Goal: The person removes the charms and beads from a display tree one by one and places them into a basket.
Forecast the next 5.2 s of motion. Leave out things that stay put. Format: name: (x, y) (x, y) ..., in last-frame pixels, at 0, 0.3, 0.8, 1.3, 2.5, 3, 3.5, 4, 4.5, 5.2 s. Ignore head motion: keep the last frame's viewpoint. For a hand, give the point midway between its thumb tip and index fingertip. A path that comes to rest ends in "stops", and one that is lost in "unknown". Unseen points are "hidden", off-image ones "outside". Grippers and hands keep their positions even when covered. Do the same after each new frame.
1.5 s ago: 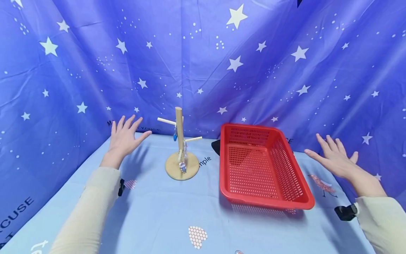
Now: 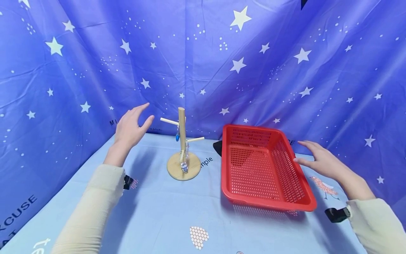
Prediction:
left hand: (153, 110) (155, 106) (162, 107) (166, 115) (167, 119) stops
right hand: (301, 152) (297, 153) (291, 155) (285, 156) (241, 148) (219, 141) (202, 136) (190, 137) (191, 138) (195, 139)

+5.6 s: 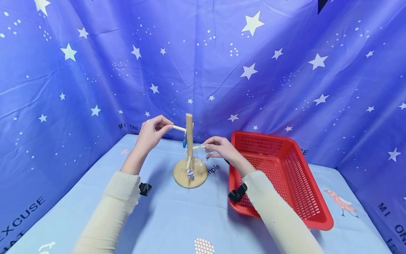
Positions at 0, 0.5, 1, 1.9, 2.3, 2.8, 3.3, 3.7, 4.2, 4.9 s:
pale bead bracelet: (202, 153) (208, 153) (216, 150) (239, 145) (248, 147) (249, 154) (245, 162) (244, 162) (245, 167) (245, 167)
right hand: (207, 146) (213, 144) (221, 143) (245, 138) (254, 140) (254, 148) (248, 157) (249, 158) (253, 158) (252, 148)

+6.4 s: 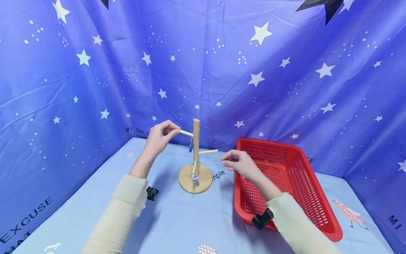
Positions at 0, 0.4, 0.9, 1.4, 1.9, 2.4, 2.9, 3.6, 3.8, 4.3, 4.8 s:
figurine charm on gold keyring: (195, 179) (195, 179) (195, 179) (195, 179) (196, 179) (196, 179) (195, 181) (192, 186) (192, 187) (199, 185) (211, 179)
right hand: (225, 162) (210, 167) (201, 168) (200, 167) (200, 168) (201, 169) (200, 171) (198, 175) (199, 175) (206, 174) (217, 168)

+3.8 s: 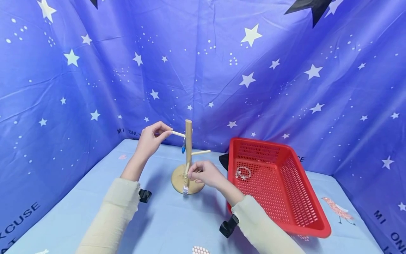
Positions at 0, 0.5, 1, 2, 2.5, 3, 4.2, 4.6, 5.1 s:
figurine charm on gold keyring: (185, 188) (192, 186) (204, 179) (228, 165) (233, 163) (245, 164) (254, 175) (257, 178) (257, 177)
right hand: (192, 176) (198, 175) (210, 169) (237, 154) (246, 152) (255, 152) (267, 165) stops

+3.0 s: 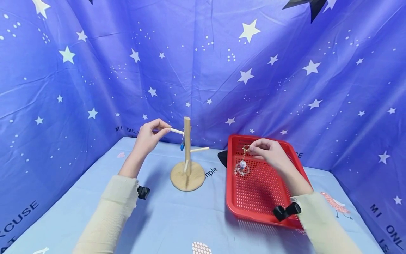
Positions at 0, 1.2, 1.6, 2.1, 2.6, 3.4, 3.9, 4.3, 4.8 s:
figurine charm on gold keyring: (244, 161) (253, 172) (256, 174) stops
right hand: (253, 149) (265, 161) (266, 163) (266, 164) (268, 166) (270, 163) (268, 160) (266, 160) (261, 163)

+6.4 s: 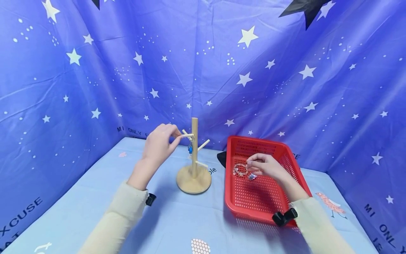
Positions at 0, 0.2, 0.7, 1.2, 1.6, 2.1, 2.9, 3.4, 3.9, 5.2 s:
left hand: (183, 136) (187, 138) (194, 142) (196, 145) (195, 147) (193, 148) (180, 137) (176, 137) stops
right hand: (250, 164) (249, 163) (247, 163) (242, 164) (239, 163) (234, 161) (223, 158) (215, 155) (209, 152) (200, 147)

